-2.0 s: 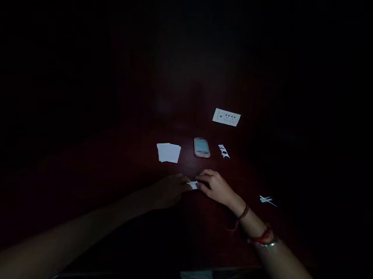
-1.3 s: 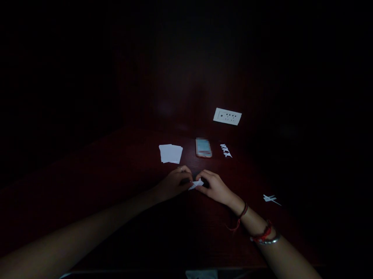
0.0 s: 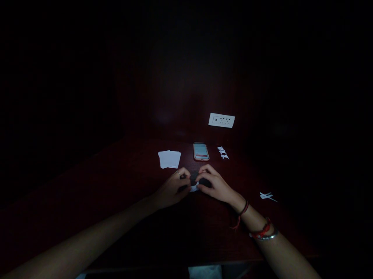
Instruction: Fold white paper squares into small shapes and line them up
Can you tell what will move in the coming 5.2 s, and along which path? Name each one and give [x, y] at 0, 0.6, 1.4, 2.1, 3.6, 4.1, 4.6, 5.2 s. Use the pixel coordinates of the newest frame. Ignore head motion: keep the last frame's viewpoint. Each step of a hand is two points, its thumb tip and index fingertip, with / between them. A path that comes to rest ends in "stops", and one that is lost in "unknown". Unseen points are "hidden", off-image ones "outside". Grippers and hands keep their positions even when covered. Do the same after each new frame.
left hand: [190, 187]/[191, 191] [190, 186]/[188, 190] [189, 191]/[192, 194] [177, 187]/[192, 193] [190, 196]/[190, 187] [182, 185]/[186, 184] [186, 191]/[190, 184] [182, 180]/[182, 177]
right hand: [200, 187]/[196, 184] [201, 187]/[194, 183] [200, 197]/[191, 197] [198, 195]/[189, 192] [196, 196]/[195, 188] [201, 189]/[192, 182] [201, 190]/[197, 189] [195, 201]/[187, 183]

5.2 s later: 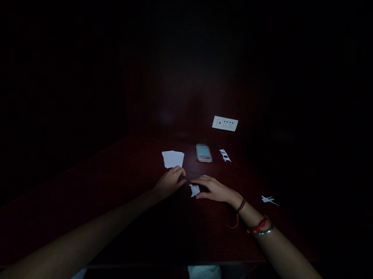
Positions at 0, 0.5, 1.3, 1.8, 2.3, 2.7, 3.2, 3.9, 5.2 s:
small folded white paper star: [195, 190] [214, 180] [222, 179] [222, 175] [224, 173] [229, 166] stops
left hand: [185, 180]/[185, 177] [197, 178]/[200, 175] [207, 173]/[210, 172] [214, 165]/[216, 165] [214, 164]/[216, 165] [214, 163]/[217, 164] [214, 163]/[215, 164] [214, 163]/[216, 164] [168, 168]/[168, 160]
right hand: [197, 200]/[190, 182] [213, 186]/[213, 176] [224, 185]/[221, 176] [227, 179]/[223, 173] [230, 177]/[227, 172] [233, 169]/[232, 165] [232, 166]/[230, 162] [232, 165]/[230, 162] [187, 175]/[186, 170]

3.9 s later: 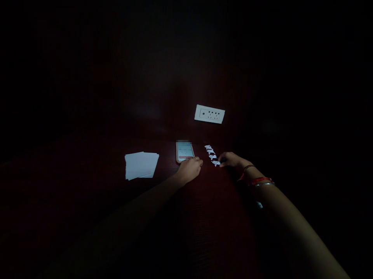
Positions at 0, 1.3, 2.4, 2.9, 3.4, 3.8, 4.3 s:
white paper sheet: hidden [128, 171] [124, 172] [137, 167] [150, 209] [163, 208] [174, 211]
left hand: [199, 166]/[201, 167] [123, 185]/[126, 171] [117, 188]/[121, 170] [113, 185]/[109, 157] [133, 239]/[151, 219] [141, 237]/[161, 211] [143, 234]/[164, 217]
right hand: [221, 166]/[218, 163] [156, 193]/[155, 185] [137, 182]/[129, 177] [156, 165]/[153, 164] [177, 207]/[169, 208] [182, 218]/[175, 211] [185, 196]/[184, 185]

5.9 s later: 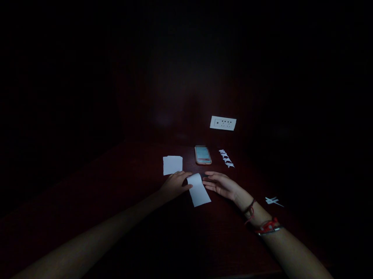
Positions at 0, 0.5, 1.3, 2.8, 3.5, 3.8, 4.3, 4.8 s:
white paper sheet: [198, 191] [197, 194] [208, 196] [209, 198] [205, 201] stops
left hand: [192, 185]/[193, 175] [193, 189]/[199, 178] [193, 201]/[201, 192] [191, 196]/[197, 187] [188, 198]/[195, 190] [188, 198]/[196, 191] [188, 197]/[196, 186] [188, 197]/[197, 188]
right hand: [209, 178]/[206, 173] [205, 181]/[204, 175] [209, 180]/[201, 176] [206, 185]/[199, 184] [204, 192]/[197, 189] [205, 194]/[196, 193] [205, 196]/[197, 195] [204, 196]/[197, 197]

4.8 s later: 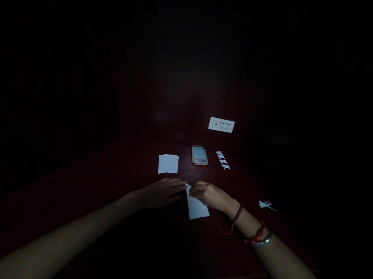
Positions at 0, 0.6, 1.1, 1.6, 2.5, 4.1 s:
right hand: [196, 197]/[189, 198] [196, 196]/[189, 196] [197, 198]/[188, 196] [199, 191]/[192, 189] [198, 192]/[190, 188] [208, 195]/[201, 198]

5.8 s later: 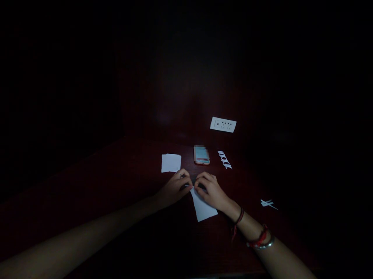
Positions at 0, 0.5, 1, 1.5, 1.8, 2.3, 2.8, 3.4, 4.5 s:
white paper sheet: [203, 205] [194, 189] [200, 198] [204, 199] [200, 194] [196, 191] [191, 195] stops
left hand: [192, 187]/[192, 188] [181, 175]/[181, 177] [189, 184]/[191, 186] [183, 178]/[184, 179] [184, 184]/[184, 187] [184, 193]/[190, 189] [184, 196]/[190, 195] [183, 198]/[189, 196] [185, 198]/[192, 193]
right hand: [198, 188]/[195, 188] [203, 185]/[202, 185] [199, 186]/[197, 185] [202, 186]/[200, 189] [199, 189]/[197, 183] [204, 186]/[203, 178] [201, 194]/[194, 192] [203, 199]/[193, 199] [203, 199]/[194, 201]

